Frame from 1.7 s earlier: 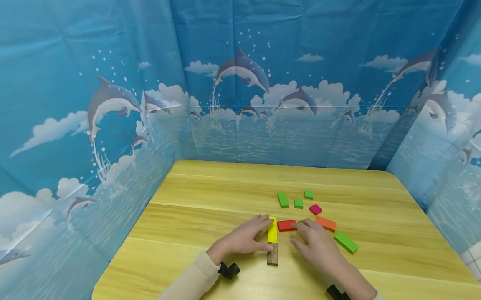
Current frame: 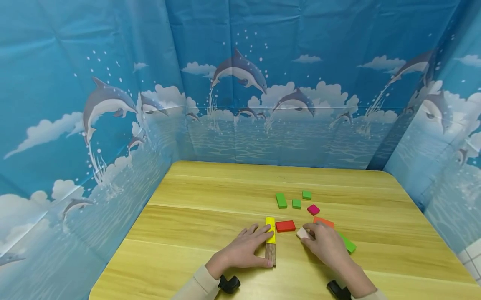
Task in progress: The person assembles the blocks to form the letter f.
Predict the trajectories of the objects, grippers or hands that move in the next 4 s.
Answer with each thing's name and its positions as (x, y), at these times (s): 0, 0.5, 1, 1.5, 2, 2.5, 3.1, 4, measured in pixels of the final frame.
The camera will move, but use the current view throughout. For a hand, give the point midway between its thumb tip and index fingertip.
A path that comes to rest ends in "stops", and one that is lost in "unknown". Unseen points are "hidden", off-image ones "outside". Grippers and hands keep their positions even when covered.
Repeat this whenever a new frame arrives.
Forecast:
pale wooden block: (304, 235) (302, 237) (304, 238) (303, 230) (295, 218) (285, 211) (274, 209) (270, 210)
right hand: (309, 234) (306, 233) (309, 232) (309, 225) (301, 213) (292, 206) (282, 204) (276, 207)

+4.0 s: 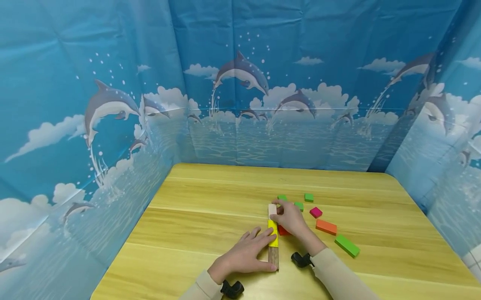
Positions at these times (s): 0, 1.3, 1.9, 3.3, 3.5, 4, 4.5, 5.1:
red rectangular block: (283, 232) (283, 232) (283, 232) (290, 228) (290, 229) (291, 231) (290, 222) (287, 214)
right hand: (279, 209) (283, 211) (290, 218) (293, 228) (294, 229) (295, 228) (295, 220) (292, 212)

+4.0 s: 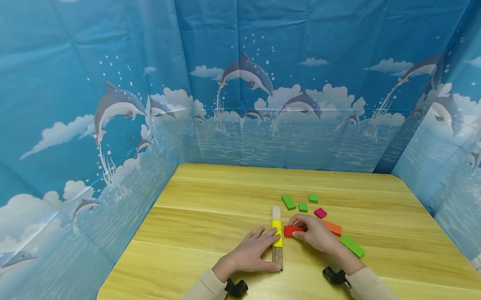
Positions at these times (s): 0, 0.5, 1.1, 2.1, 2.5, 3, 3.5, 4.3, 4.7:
red rectangular block: (294, 232) (293, 223) (290, 214) (290, 212) (289, 213) stops
right hand: (298, 229) (298, 221) (295, 213) (294, 209) (293, 211) (293, 212) (293, 221) stops

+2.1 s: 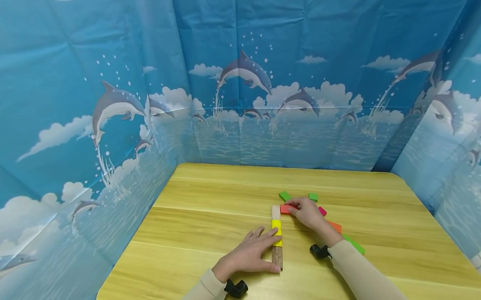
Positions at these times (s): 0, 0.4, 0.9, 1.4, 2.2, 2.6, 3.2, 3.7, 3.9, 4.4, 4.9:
right hand: (294, 206) (293, 209) (293, 210) (293, 218) stops

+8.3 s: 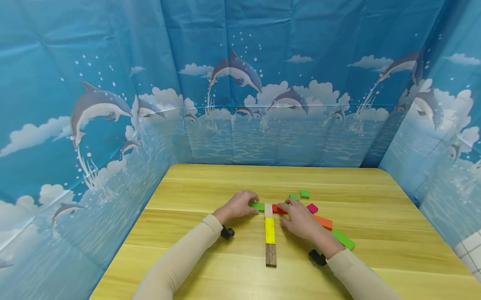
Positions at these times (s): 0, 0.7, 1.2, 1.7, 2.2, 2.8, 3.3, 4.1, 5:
orange rectangular block: (324, 223) (324, 223) (324, 223) (318, 220) (317, 220) (316, 221) (316, 219) (309, 206) (291, 191)
left hand: (267, 207) (271, 208) (275, 217) (277, 223) (277, 223) unknown
right hand: (285, 213) (306, 205) (323, 213) (326, 220) (326, 222) (322, 217) (321, 214) (314, 204) (298, 191)

